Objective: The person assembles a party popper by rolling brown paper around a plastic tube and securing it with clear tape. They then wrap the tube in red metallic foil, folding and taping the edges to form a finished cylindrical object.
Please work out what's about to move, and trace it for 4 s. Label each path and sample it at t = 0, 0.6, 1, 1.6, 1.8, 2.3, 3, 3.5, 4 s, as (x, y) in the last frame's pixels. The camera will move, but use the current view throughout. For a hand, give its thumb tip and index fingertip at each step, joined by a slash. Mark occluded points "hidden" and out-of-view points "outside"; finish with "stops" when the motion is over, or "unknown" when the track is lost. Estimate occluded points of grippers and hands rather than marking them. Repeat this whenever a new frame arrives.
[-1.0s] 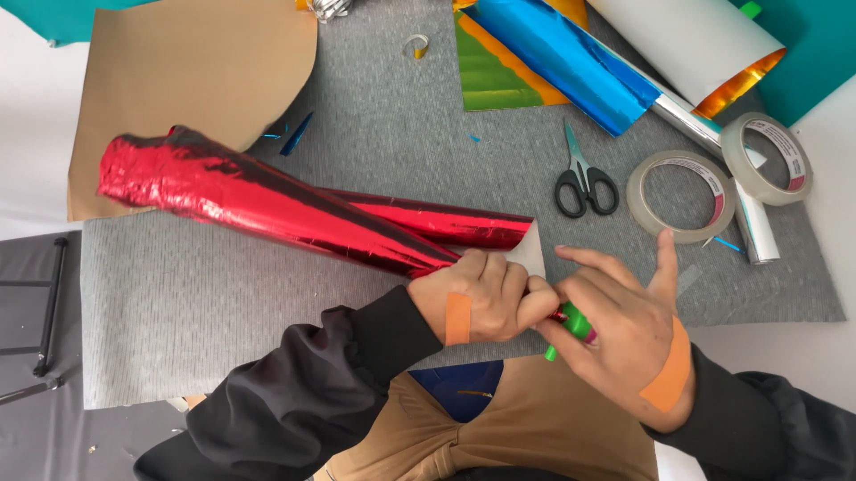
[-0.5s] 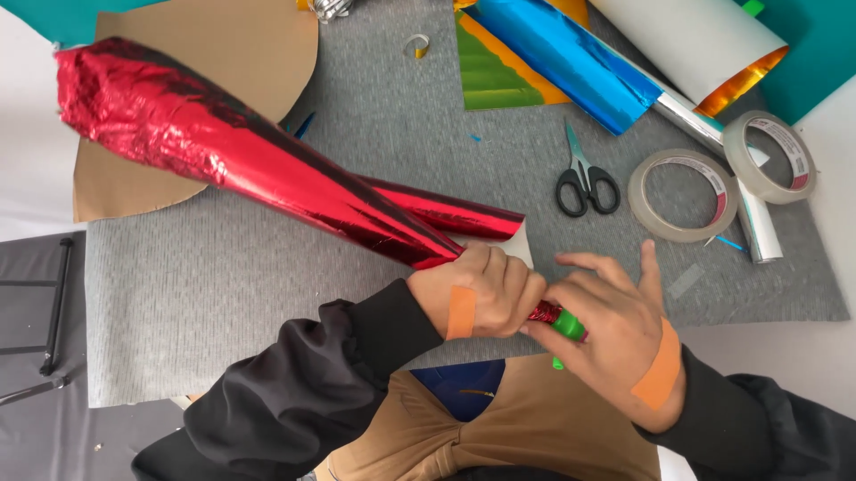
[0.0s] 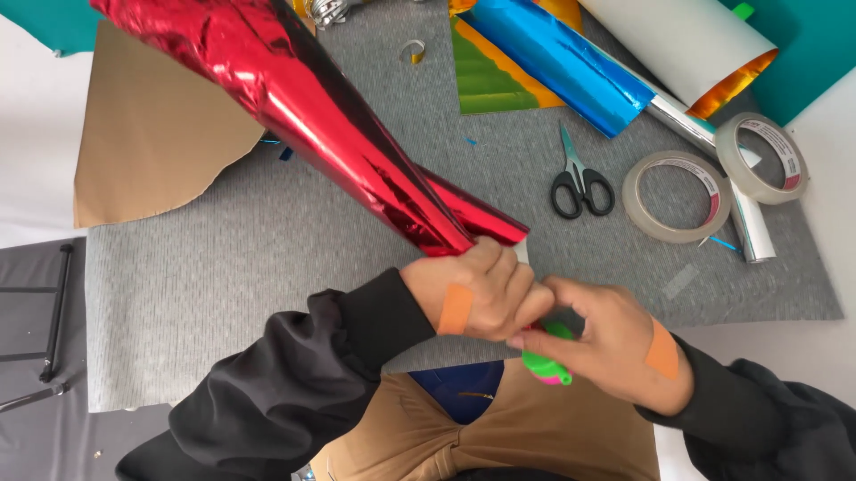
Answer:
red foil-wrapped cone with green and pink cap: (328, 134) (449, 46) (403, 51) (401, 27) (398, 6) (388, 20) (386, 34) (374, 38) (345, 41)
left hand: (550, 297)/(514, 289) (333, 18)/outside (381, 45)/(380, 31) (318, 76)/(287, 60) (356, 62)/(336, 27) (430, 75)/(383, 42) (420, 66)/(419, 56) (425, 77)/(431, 71) (398, 58)/(369, 39)
right hand: (515, 344)/(526, 330) (509, 128)/(513, 123) (469, 102)/(467, 93) (487, 105)/(477, 106) (482, 94)/(495, 84) (443, 135)/(460, 122) (442, 136)/(464, 109) (450, 120)/(457, 120) (423, 176)/(436, 128)

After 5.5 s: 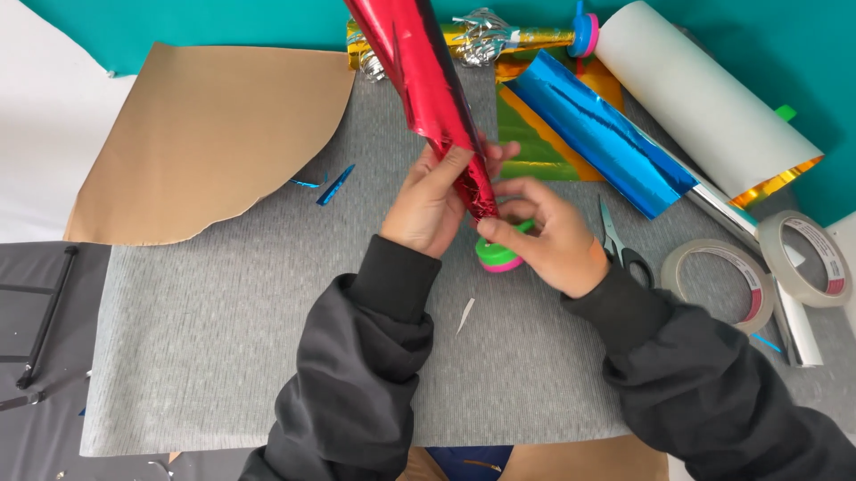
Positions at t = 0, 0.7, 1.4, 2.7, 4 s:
red foil-wrapped cone with green and pink cap: (431, 104) (415, 126) (446, 130) (395, 130) (446, 157)
left hand: (470, 142)/(482, 131) (423, 142)/(449, 114) (489, 142)/(484, 121) (429, 112)/(422, 120) (486, 147)/(463, 160)
right hand: (481, 220)/(479, 200) (485, 242)/(459, 243) (480, 238)/(463, 235) (484, 278)/(462, 218) (681, 327)/(697, 303)

